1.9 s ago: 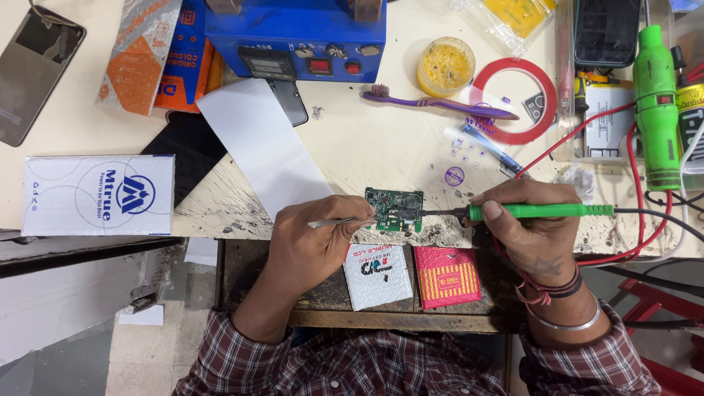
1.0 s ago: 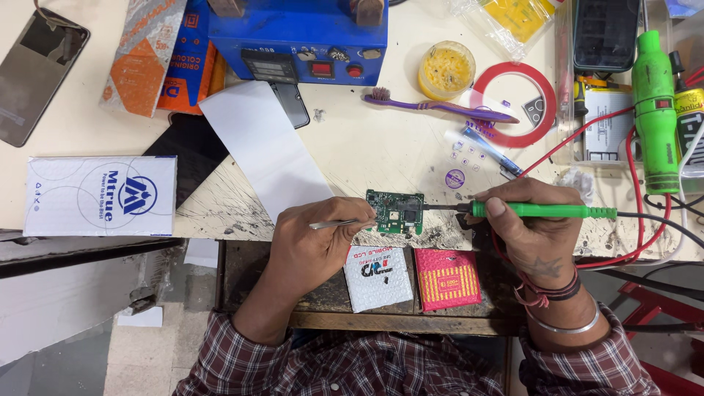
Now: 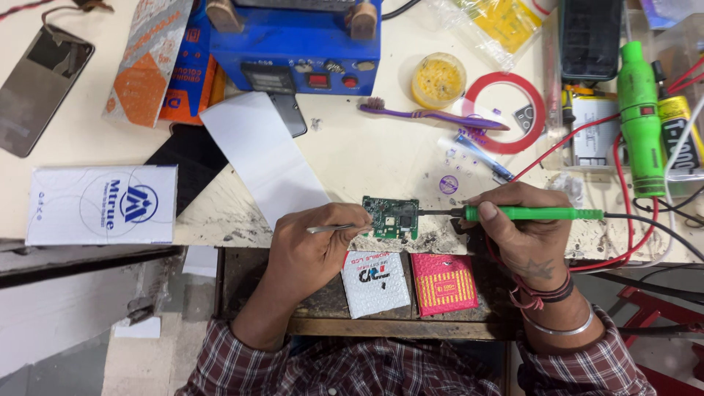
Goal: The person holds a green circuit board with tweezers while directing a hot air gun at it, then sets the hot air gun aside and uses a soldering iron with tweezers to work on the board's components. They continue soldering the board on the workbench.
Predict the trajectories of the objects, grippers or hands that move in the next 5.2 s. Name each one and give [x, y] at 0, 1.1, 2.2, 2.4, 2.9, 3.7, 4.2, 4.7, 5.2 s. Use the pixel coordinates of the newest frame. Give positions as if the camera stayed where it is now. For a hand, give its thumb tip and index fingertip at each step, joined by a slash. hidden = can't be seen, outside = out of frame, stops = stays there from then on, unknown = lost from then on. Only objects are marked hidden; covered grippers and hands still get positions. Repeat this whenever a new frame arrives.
green soldering iron: [510, 213] [502, 218] [503, 220] [504, 217] [498, 217] stops
metal tweezers: [336, 228] [328, 227] [310, 224] [318, 221] stops
left hand: [366, 226]/[359, 218] [358, 222]/[357, 220] [342, 218]/[340, 216] [352, 218]/[349, 216] stops
right hand: [484, 205]/[477, 208] [476, 214]/[469, 213] [477, 216]/[469, 219] [479, 211]/[471, 212] [474, 212]/[468, 213] stops

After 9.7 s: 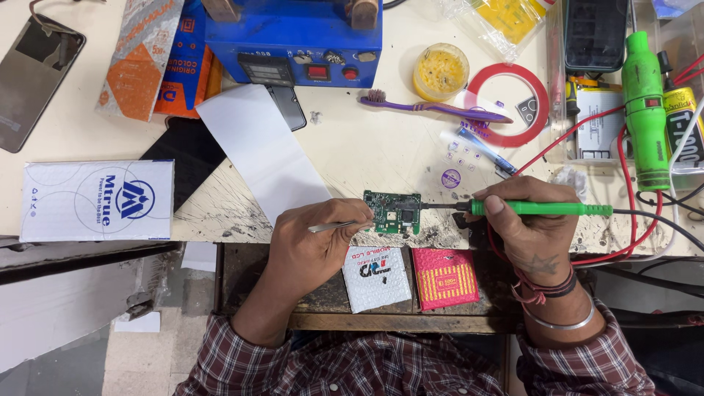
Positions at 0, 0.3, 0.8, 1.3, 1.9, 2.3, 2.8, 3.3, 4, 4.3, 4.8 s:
green soldering iron: [516, 208] [517, 207] [515, 207] [515, 208] [516, 207] [520, 204] [519, 205] [518, 206] [506, 206] [511, 209] [579, 239]
metal tweezers: [338, 225] [337, 225] [336, 226] [336, 225] [336, 226] [337, 225] [337, 226] [337, 224] [326, 223] [323, 223] [312, 227]
left hand: [367, 221]/[358, 215] [366, 221]/[357, 215] [365, 221]/[358, 215] [365, 221]/[358, 213] [367, 222]/[358, 214] [365, 220]/[358, 214] [366, 221]/[359, 213] [367, 219]/[360, 211] [360, 220]/[353, 216] [357, 219]/[351, 214] [348, 225]/[345, 220]
right hand: [489, 196]/[484, 198] [490, 195]/[485, 197] [488, 196]/[483, 196] [486, 197]/[483, 197] [487, 196]/[484, 198] [493, 193]/[490, 195] [491, 193]/[487, 194] [491, 193]/[486, 194] [486, 198]/[477, 200] [489, 200]/[480, 202] [577, 234]/[566, 217]

